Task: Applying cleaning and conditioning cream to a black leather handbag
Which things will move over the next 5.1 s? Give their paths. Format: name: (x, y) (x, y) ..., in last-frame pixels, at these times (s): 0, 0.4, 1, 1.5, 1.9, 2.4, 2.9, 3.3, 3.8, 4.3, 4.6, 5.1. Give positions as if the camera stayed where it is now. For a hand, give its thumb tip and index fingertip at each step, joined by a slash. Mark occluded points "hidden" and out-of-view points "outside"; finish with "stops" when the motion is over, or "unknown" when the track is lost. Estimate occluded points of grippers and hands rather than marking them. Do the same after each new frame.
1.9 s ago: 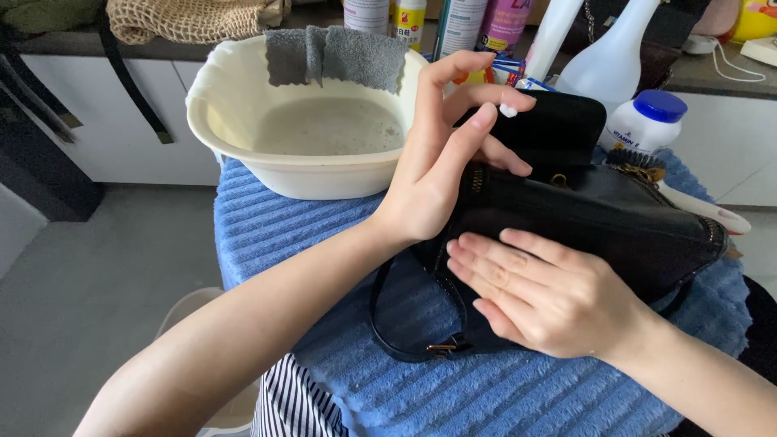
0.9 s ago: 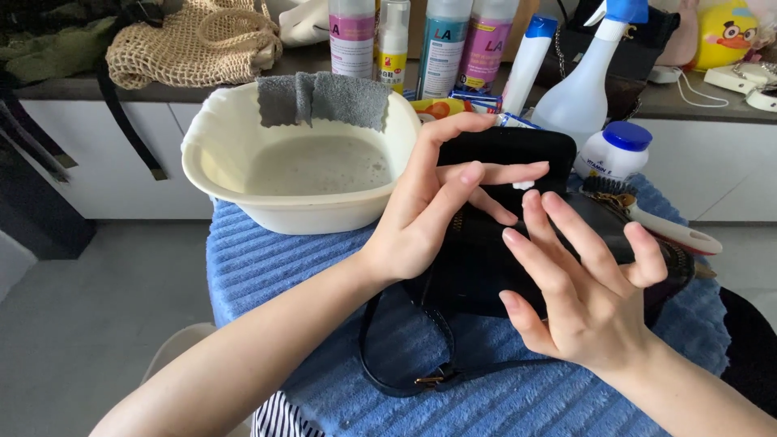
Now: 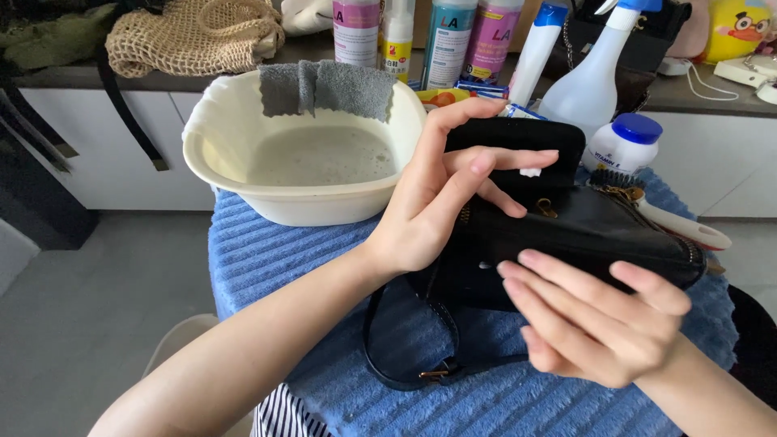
left hand: (484, 158)/(502, 112) (484, 155)/(501, 111) (479, 152)/(494, 106) (481, 152)/(491, 103) (484, 153)/(492, 107) (487, 158)/(496, 110) (490, 155)/(504, 109) (491, 158)/(505, 112) (489, 158)/(500, 113) (488, 156)/(499, 112) (485, 157)/(498, 112) (505, 178)/(512, 118)
right hand: (538, 330)/(504, 281) (524, 312)/(492, 267) (501, 308)/(478, 260) (545, 311)/(518, 256) (543, 333)/(514, 295) (475, 320)/(448, 269) (586, 309)/(559, 266) (569, 311)/(540, 257) (487, 349)/(448, 302) (619, 319)/(575, 280) (509, 299)/(481, 250) (632, 214)/(584, 163)

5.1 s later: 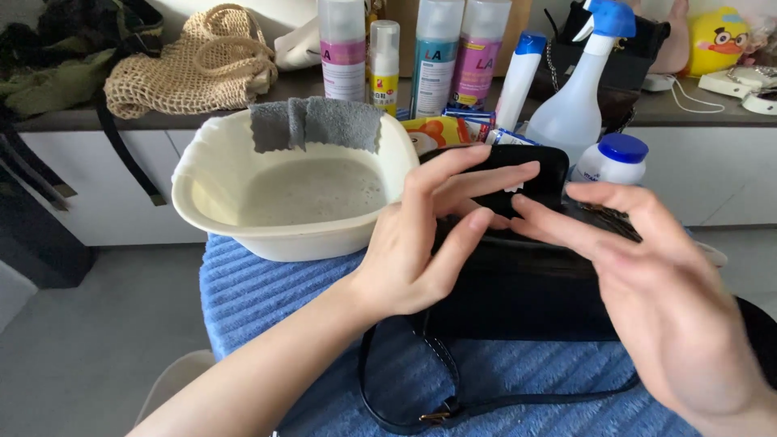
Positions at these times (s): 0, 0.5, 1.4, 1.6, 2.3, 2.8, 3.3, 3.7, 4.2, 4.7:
black leather handbag: (528, 262) (528, 267) (530, 269) (531, 269) (531, 268) (552, 263) (549, 258) (547, 244) (542, 244) (571, 251)
left hand: (483, 214)/(485, 156) (481, 215)/(488, 162) (484, 217)/(490, 165) (485, 218)/(495, 165) (484, 216)/(491, 164) (552, 283)/(577, 198) (600, 216)/(628, 153) (580, 186)/(599, 122) (579, 182)/(595, 121) (591, 211)/(609, 140)
right hand: (613, 243)/(564, 192) (643, 214)/(580, 170) (654, 211)/(576, 180) (663, 199)/(582, 174) (682, 195)/(603, 170) (752, 367)/(714, 311) (657, 354)/(629, 300) (650, 325)/(623, 292) (641, 297)/(628, 250) (765, 251)/(675, 186)

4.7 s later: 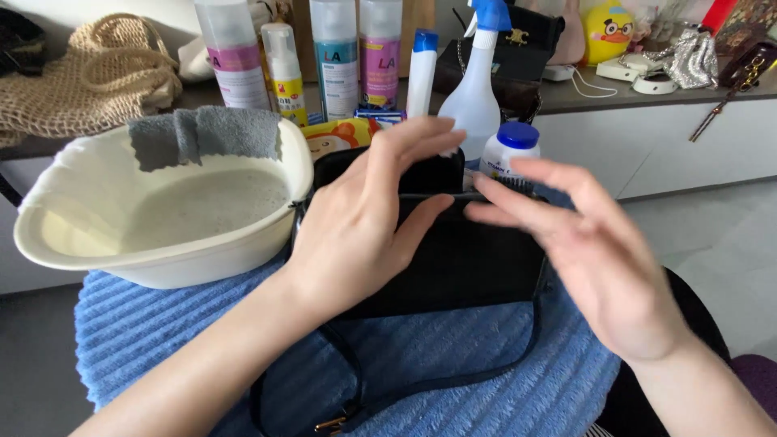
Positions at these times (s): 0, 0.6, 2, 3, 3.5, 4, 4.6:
black leather handbag: (425, 240) (420, 244) (418, 241) (416, 239) (413, 244) (415, 241) (410, 248)
left hand: (443, 198)/(436, 128) (445, 209)/(452, 141) (426, 204)/(434, 134) (423, 200)/(431, 141) (422, 209)/(436, 145) (429, 209)/(431, 143) (410, 191)/(408, 126)
right hand: (570, 220)/(514, 166) (592, 153)/(509, 136) (462, 330)/(441, 285) (511, 309)/(489, 280) (449, 323)/(419, 266) (545, 314)/(513, 271) (420, 370)/(375, 307)

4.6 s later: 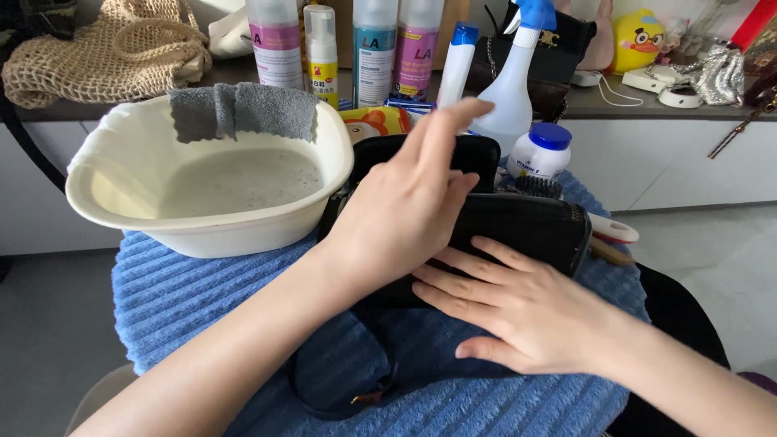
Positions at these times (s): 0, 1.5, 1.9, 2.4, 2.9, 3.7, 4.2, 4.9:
black leather handbag: (459, 233) (445, 227) (457, 228) (466, 238) (457, 236) (483, 237) (500, 291) (497, 301)
left hand: (468, 176)/(477, 112) (402, 86)/(409, 70) (319, 59)/(348, 29) (343, 91)/(369, 60) (287, 77)/(286, 30) (318, 94)/(307, 37) (367, 123)/(354, 62) (333, 97)/(344, 58)
right hand: (454, 353)/(415, 289) (504, 300)/(524, 214) (340, 253)/(376, 184) (461, 306)/(454, 220) (446, 206)/(430, 158) (519, 169)/(501, 156) (552, 253)/(555, 182) (413, 338)/(462, 193)

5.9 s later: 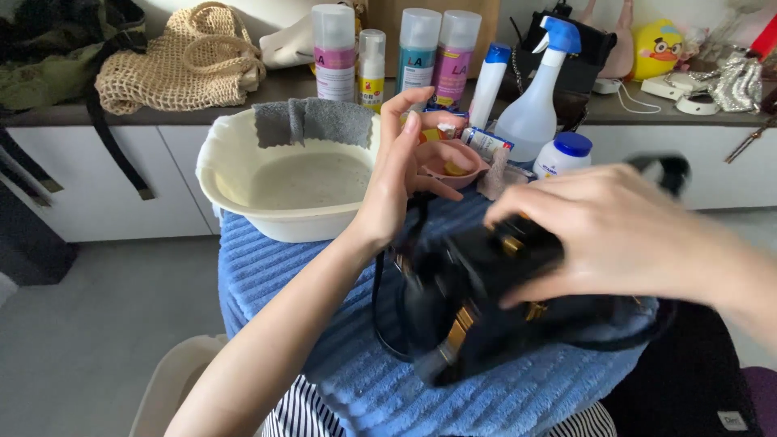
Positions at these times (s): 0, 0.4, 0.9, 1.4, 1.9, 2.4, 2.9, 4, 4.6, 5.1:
black leather handbag: (516, 285) (555, 299) (533, 311) (534, 309) (535, 247) (514, 237) (532, 231) (543, 229) (534, 235) (532, 235)
left hand: (417, 117)/(432, 95) (405, 120)/(413, 82) (503, 151)/(488, 113) (483, 156)/(462, 118) (406, 166)/(401, 125) (376, 213)/(400, 164) (473, 104)/(480, 67) (470, 143)/(487, 88) (477, 154)/(488, 98) (476, 154)/(486, 96)
right hand: (508, 308)/(497, 231) (592, 258)/(571, 280) (626, 277)/(587, 213) (635, 343)/(641, 300) (606, 245)/(610, 209) (602, 206)/(586, 183) (598, 232)/(598, 168) (584, 165)/(565, 91) (611, 158)/(565, 93) (602, 156)/(562, 94)

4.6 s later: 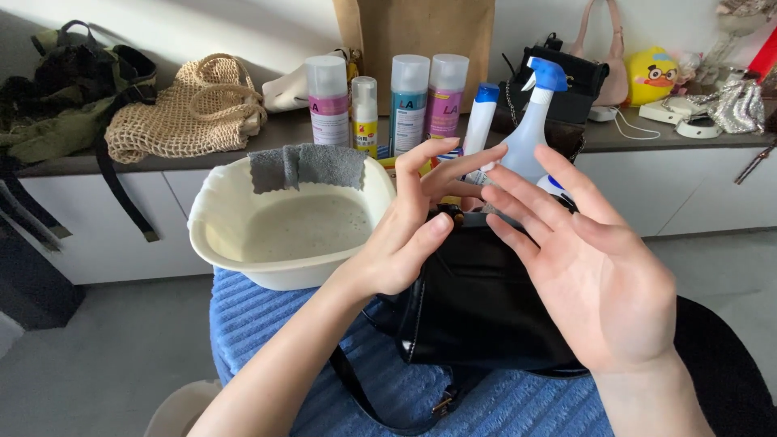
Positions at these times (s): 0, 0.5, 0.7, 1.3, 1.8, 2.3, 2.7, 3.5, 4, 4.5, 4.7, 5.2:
black leather handbag: (510, 299) (508, 298) (508, 298) (506, 298) (512, 291) (509, 284) (509, 287) (506, 285) (501, 286) stops
left hand: (445, 216)/(457, 156) (445, 216)/(455, 155) (447, 215)/(454, 152) (434, 202)/(438, 144) (447, 194)/(433, 157) (453, 199)/(438, 158) (453, 199)/(436, 160) (449, 198)/(434, 156) (448, 198)/(432, 156) (447, 196)/(432, 155) (446, 196)/(426, 153) (446, 196)/(424, 153)
right hand: (583, 218)/(537, 147) (576, 213)/(535, 146) (577, 213)/(538, 143) (573, 207)/(537, 132) (523, 284)/(528, 247) (504, 345)/(504, 312) (501, 349)/(505, 297) (475, 351)/(485, 336) (466, 384)/(492, 339) (470, 355)/(457, 287) (462, 394)/(434, 331) (445, 372)/(455, 320)

